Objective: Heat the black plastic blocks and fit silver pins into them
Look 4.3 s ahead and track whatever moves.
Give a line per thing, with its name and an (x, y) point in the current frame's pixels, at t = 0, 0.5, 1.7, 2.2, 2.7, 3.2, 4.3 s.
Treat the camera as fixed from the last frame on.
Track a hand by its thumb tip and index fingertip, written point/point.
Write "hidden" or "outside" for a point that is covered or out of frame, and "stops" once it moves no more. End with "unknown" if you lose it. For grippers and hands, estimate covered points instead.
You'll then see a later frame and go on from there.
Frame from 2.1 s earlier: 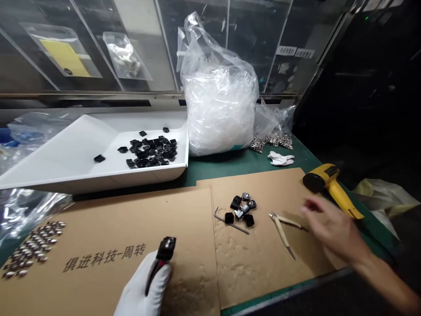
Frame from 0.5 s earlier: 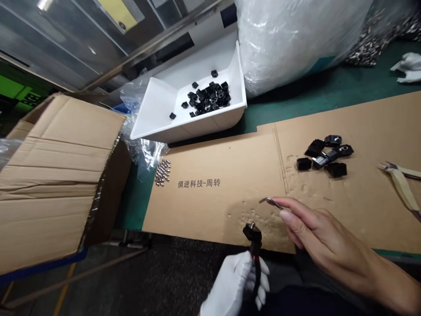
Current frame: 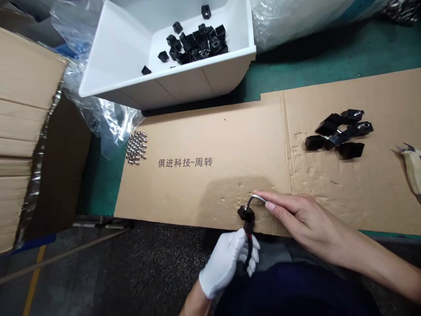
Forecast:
red and black handled pliers: (249, 244) (248, 241) (257, 241) (256, 238) (251, 236) (251, 234) (245, 254)
L-shaped metal hex key: (259, 198) (257, 200) (252, 208) (252, 208) (257, 204) (257, 199) (263, 204)
silver pin: (245, 208) (249, 208) (248, 207) (246, 205) (251, 204) (248, 200) (251, 204)
left hand: (245, 228)/(258, 248) (245, 226)/(258, 250) (250, 228)/(270, 256) (251, 228)/(268, 239) (249, 225)/(260, 248) (245, 228)/(266, 244) (227, 232)/(269, 273)
right hand: (269, 205)/(253, 195) (268, 207)/(253, 196) (262, 222)/(250, 202) (259, 225)/(250, 203) (266, 218)/(253, 197) (266, 210)/(252, 193) (271, 213)/(255, 196)

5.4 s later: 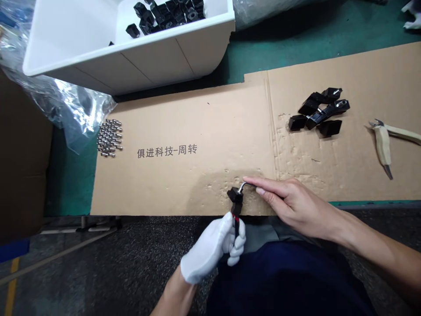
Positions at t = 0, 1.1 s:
red and black handled pliers: (236, 221) (227, 229)
black plastic block: (235, 195) (242, 216)
L-shaped metal hex key: (249, 184) (259, 196)
silver pin: (239, 190) (248, 211)
left hand: (230, 211)/(242, 238) (232, 228)/(231, 227)
right hand: (263, 194)/(242, 179) (270, 202)/(250, 194)

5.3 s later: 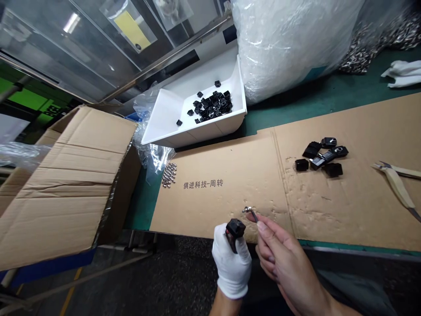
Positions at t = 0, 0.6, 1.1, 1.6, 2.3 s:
red and black handled pliers: (231, 241) (196, 220) stops
black plastic block: (236, 228) (196, 202) (197, 203) stops
L-shaped metal hex key: (255, 217) (194, 185) (177, 177) (175, 179) (181, 173)
silver pin: (247, 209) (186, 183) (171, 177) (169, 179) hidden
left hand: (236, 234)/(233, 229) (198, 214)/(199, 211) unknown
right hand: (257, 218)/(245, 217) (192, 183)/(195, 190) (177, 181)/(180, 177) (176, 182)/(179, 179) (180, 178)/(186, 175)

